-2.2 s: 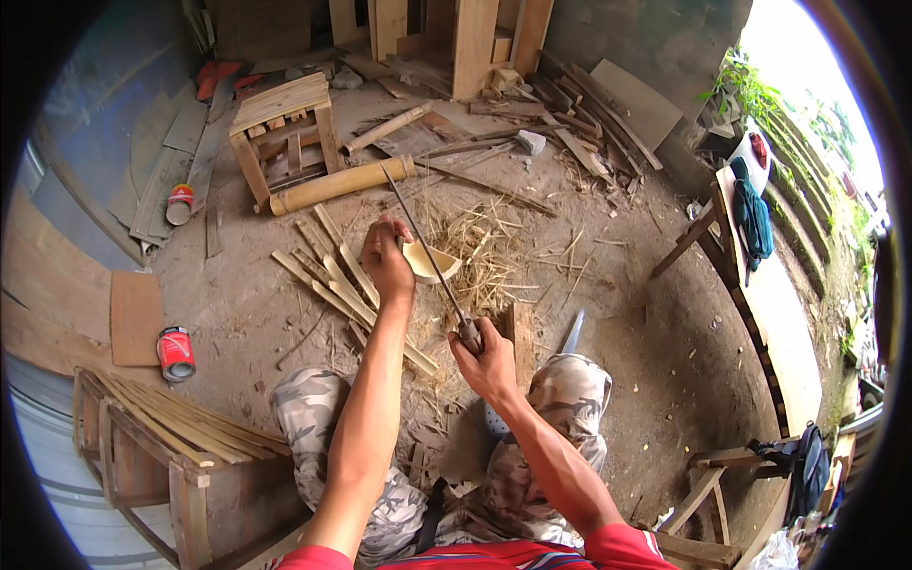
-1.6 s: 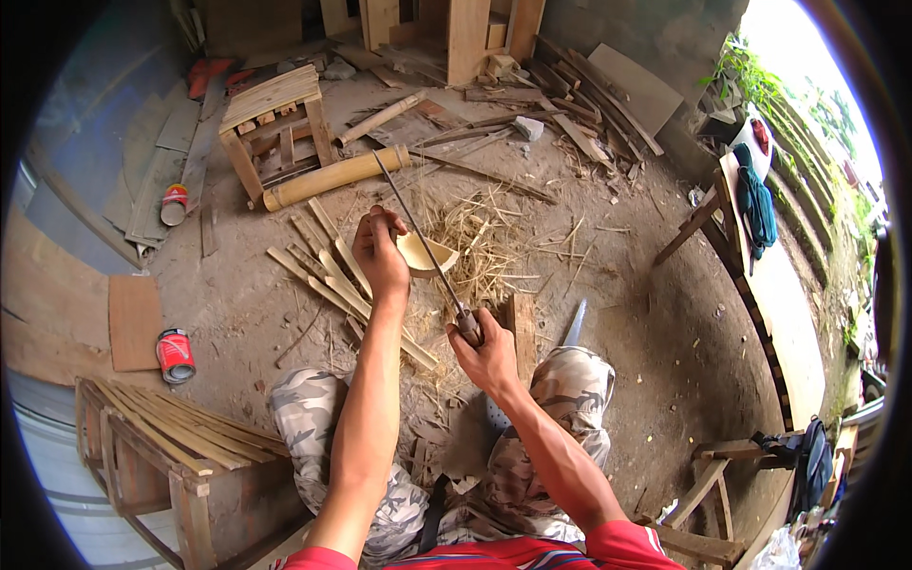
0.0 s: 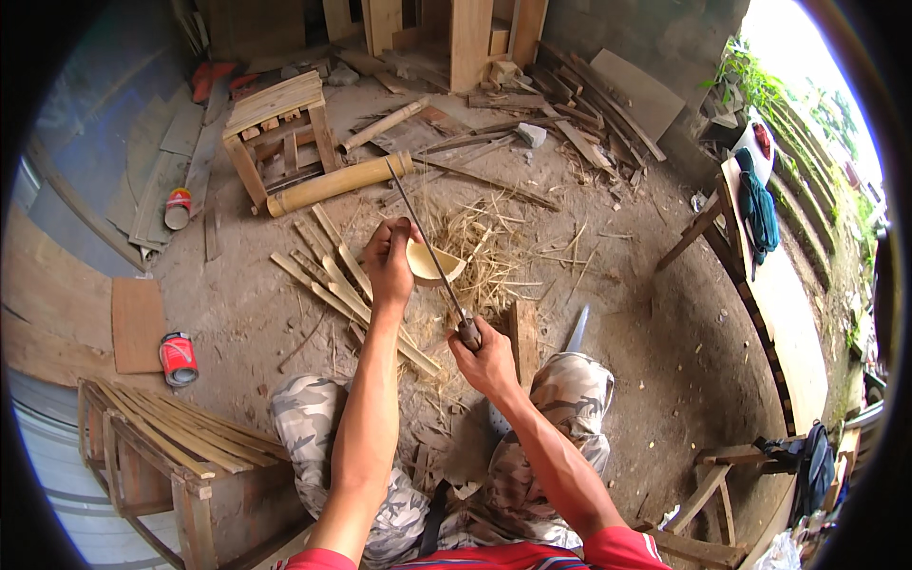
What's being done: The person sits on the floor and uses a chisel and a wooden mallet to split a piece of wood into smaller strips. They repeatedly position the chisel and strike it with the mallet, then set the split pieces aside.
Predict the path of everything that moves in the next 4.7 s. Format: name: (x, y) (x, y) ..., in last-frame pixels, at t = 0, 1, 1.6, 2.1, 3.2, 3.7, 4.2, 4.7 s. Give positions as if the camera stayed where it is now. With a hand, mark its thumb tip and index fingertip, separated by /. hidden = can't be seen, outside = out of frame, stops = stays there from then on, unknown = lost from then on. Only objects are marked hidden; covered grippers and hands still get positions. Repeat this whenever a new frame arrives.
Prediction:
long machete with dark handle: (433, 259) (426, 275) (401, 269) (393, 279) (389, 237) (431, 276) (438, 236) (429, 234)
half-round bamboo section: (433, 266) (421, 283) (391, 277) (386, 286) (351, 264) stops
left hand: (400, 223)/(412, 234) (378, 232)/(402, 265) (345, 239)/(368, 271) (343, 236)/(360, 268) (519, 233)/(527, 169) (491, 223)/(510, 161) (498, 178)/(511, 113) (524, 157)/(546, 86)
right hand: (450, 336)/(467, 335) (446, 344)/(464, 348) (426, 341)/(447, 343) (425, 350)/(445, 350) (449, 340)/(458, 343) (453, 335)/(464, 339) (447, 287)/(461, 296) (443, 285)/(452, 291)

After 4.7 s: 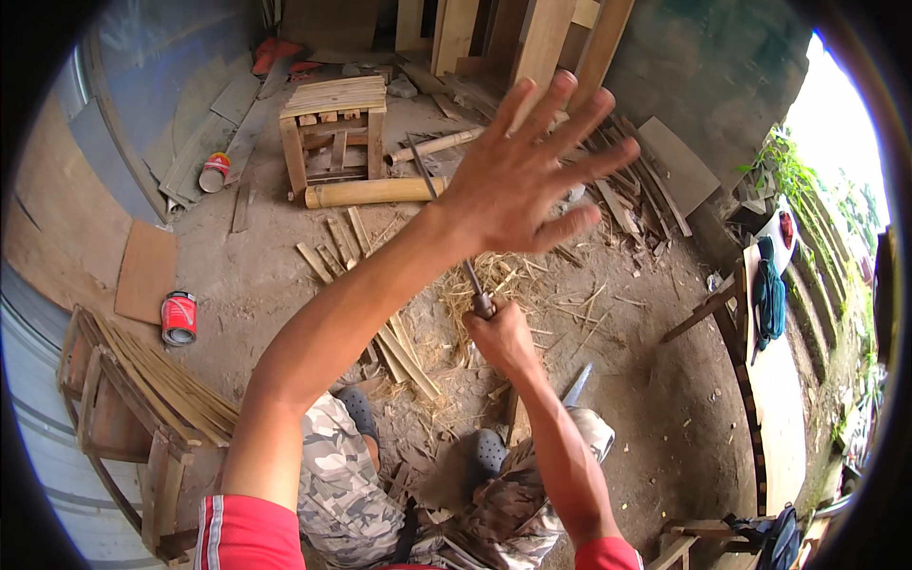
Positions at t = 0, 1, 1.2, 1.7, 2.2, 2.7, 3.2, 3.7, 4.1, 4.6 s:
long machete with dark handle: (469, 266) (463, 261) (468, 253) (464, 255) (422, 233) (410, 257) (400, 252) (417, 248) (431, 244) (426, 239)
half-round bamboo section: (428, 281) (428, 281) (428, 281) (428, 281) (421, 258) (429, 277) (415, 264) (409, 253) (415, 252) (404, 250)
wooden block mallet: (517, 416) (517, 416) (517, 416) (517, 416) (517, 416) (517, 416) (517, 416) (528, 388) (527, 363) (539, 190)
left hand: (582, 219)/(616, 159) (534, 213)/(566, 167) (578, 204)/(614, 151) (522, 212)/(552, 169) (426, 305)/(422, 288) (434, 341)/(445, 326) (415, 333)/(444, 331) (416, 340)/(444, 346) (441, 329)/(462, 340) (439, 326)/(455, 339)
right hand: (471, 317)/(477, 325) (466, 299)/(474, 311) (469, 300)/(477, 307) (463, 295)/(475, 305) (431, 310)/(448, 313) (449, 318)/(439, 329) (520, 375)/(530, 384) (502, 429)/(539, 426) (526, 387)/(532, 398) (551, 332)/(594, 273)

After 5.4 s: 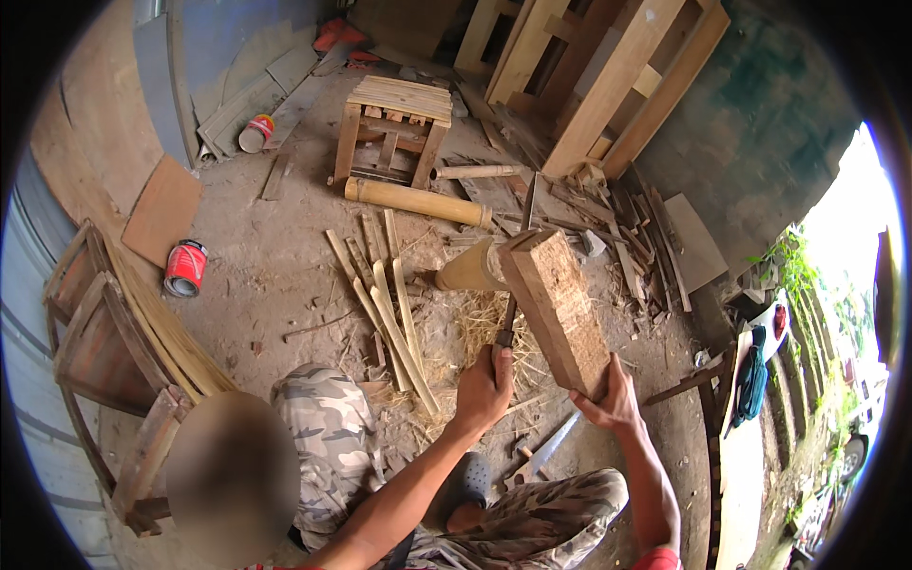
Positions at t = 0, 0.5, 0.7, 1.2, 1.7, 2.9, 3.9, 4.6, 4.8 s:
long machete with dark handle: (517, 285) (523, 275) (514, 281) (509, 304) (518, 278) (499, 309) (517, 283) (497, 315) (510, 287)
wooden block mallet: (556, 311) (612, 291) (564, 298) (553, 301) (605, 302) (551, 309) (670, 321) (563, 322) (593, 304)
left hand: (507, 352)/(502, 362) (508, 352)/(504, 365) (503, 353)/(498, 367) (501, 354)/(496, 371) (500, 354)/(494, 368) (489, 347)/(485, 366) (484, 350)/(482, 365) (483, 347)/(476, 368) (479, 351)/(472, 369)
right hand: (580, 393)/(606, 363) (588, 391)/(619, 346) (583, 388)/(611, 365) (565, 393)/(595, 368) (577, 395)/(610, 354) (554, 395)/(580, 367) (575, 406)/(608, 365) (551, 403)/(579, 383) (569, 401)/(602, 377)

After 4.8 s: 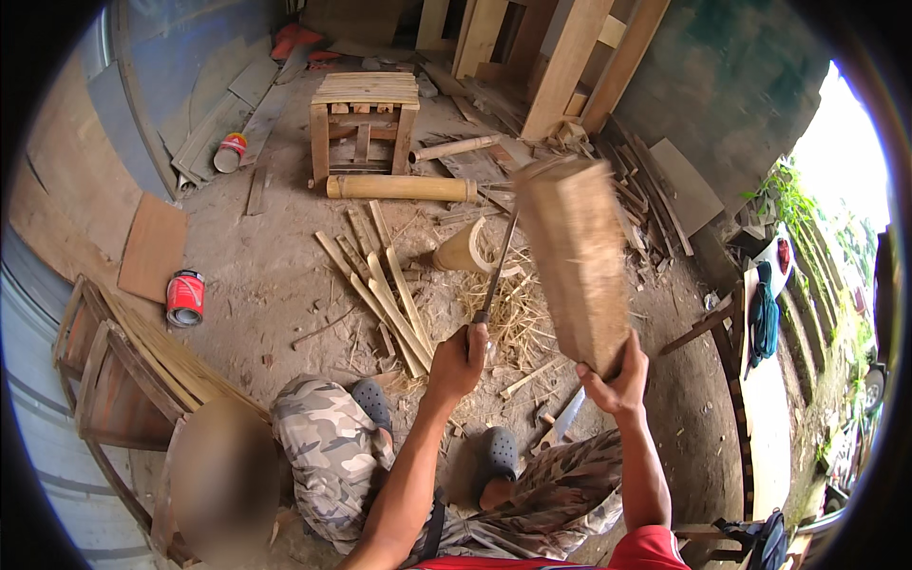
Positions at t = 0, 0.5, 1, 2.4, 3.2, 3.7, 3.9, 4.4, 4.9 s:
long machete with dark handle: (503, 256) (504, 267) (496, 288) (503, 270) (492, 268) (475, 267) (469, 271) (494, 269) (487, 200)
half-round bamboo section: (463, 249) (463, 249) (463, 249) (463, 249) (467, 260) (451, 262) (447, 262) (465, 269) (469, 215)
wooden block mallet: (576, 264) (561, 277) (547, 292) (559, 298) (559, 393) (549, 349) (546, 388) (539, 396) (538, 389)
left hand: (482, 325)/(479, 345) (482, 327)/(480, 342) (481, 328)/(479, 340) (475, 323)/(474, 336) (461, 330)/(466, 344) (445, 334)/(445, 351) (442, 337)/(444, 355) (472, 345)/(476, 362) (469, 258)/(445, 281)
right hand: (580, 364)/(610, 334) (573, 370)/(602, 342) (564, 379)/(594, 354) (567, 379)/(593, 362) (554, 404)/(556, 421) (543, 386)/(559, 392) (540, 412)/(555, 414) (535, 428)/(557, 422) (529, 414)/(546, 414)

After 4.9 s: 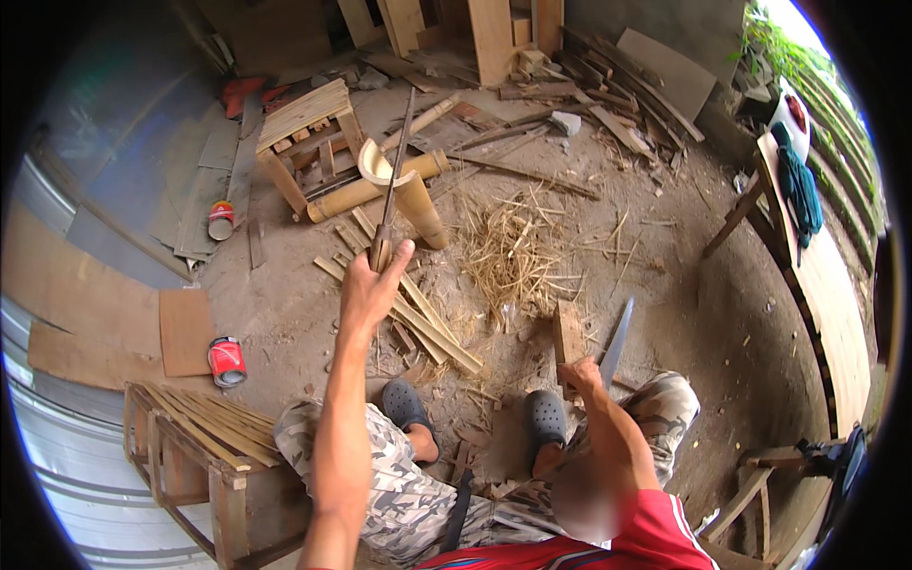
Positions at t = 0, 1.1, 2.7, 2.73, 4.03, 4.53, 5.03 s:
long machete with dark handle: (393, 182) (418, 192) (441, 194) (444, 196) (440, 205) (439, 207) (428, 207)
half-round bamboo section: (409, 197) (440, 213) (458, 206) (459, 207) (464, 205) (453, 211) (443, 212)
wooden block mallet: (569, 339) (542, 170) (686, 66) (667, 88) (527, 187) (646, 108) (603, 68)
left hand: (396, 247)/(389, 277) (366, 243)/(360, 233) (382, 245)/(378, 241) (383, 246)/(380, 242) (383, 246)/(385, 248) (381, 256)/(381, 254) (372, 260)/(372, 260)
right hand: (565, 369)/(586, 363) (565, 255)/(605, 228) (641, 224)/(679, 189) (616, 237)/(664, 198) (548, 267)/(588, 238) (575, 245)/(624, 206) (591, 213)/(636, 173)

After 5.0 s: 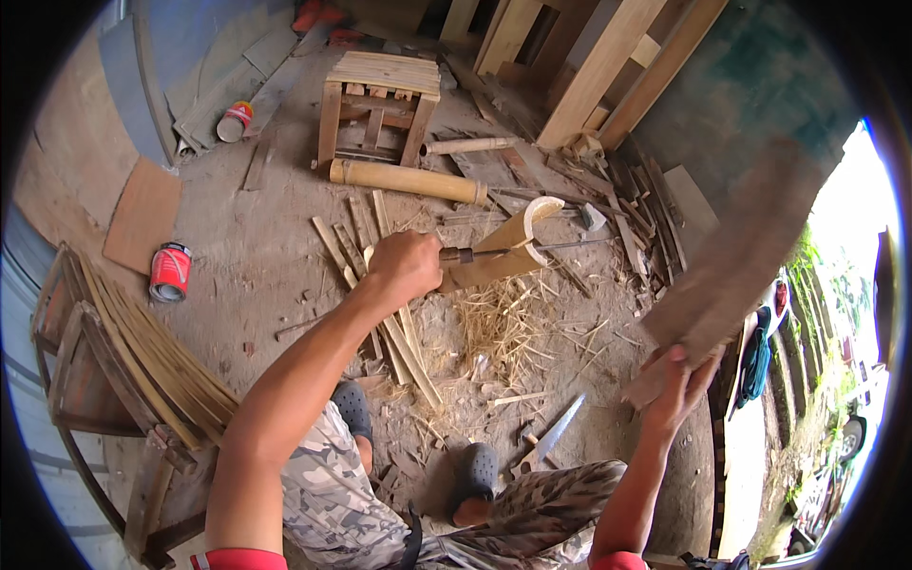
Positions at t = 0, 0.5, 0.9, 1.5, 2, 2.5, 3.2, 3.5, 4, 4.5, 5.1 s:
long machete with dark handle: (506, 251) (489, 257) (497, 260) (486, 263) (488, 267) (476, 268) (480, 264) (481, 266) (476, 265) (479, 263) (475, 254)
half-round bamboo section: (496, 255) (498, 254) (509, 259) (509, 259) (503, 261) (502, 254) (511, 245) (521, 244) (520, 239) (523, 230) (504, 201)
wooden block mallet: (730, 256) (616, 263) (576, 285) (579, 284) (669, 261) (653, 231) (614, 258) (570, 268) (545, 287) (536, 286) (579, 294)
left hand: (423, 268)/(420, 268) (425, 266)/(423, 269) (440, 266)/(437, 269) (433, 278)/(428, 273) (436, 278)/(431, 278) (434, 281)/(430, 280) (440, 280)/(434, 282) (444, 278)/(439, 280) (440, 273)/(437, 278) (446, 277)/(443, 281) (444, 281)/(443, 273)
right hand: (673, 348)/(698, 328) (600, 345)/(620, 334) (562, 351)/(588, 343) (562, 353)/(592, 344) (584, 325)/(615, 319) (603, 313)/(635, 299) (553, 319)/(590, 304) (560, 306)/(577, 306) (541, 318)/(559, 319) (525, 316)/(547, 316) (577, 340)/(589, 343)

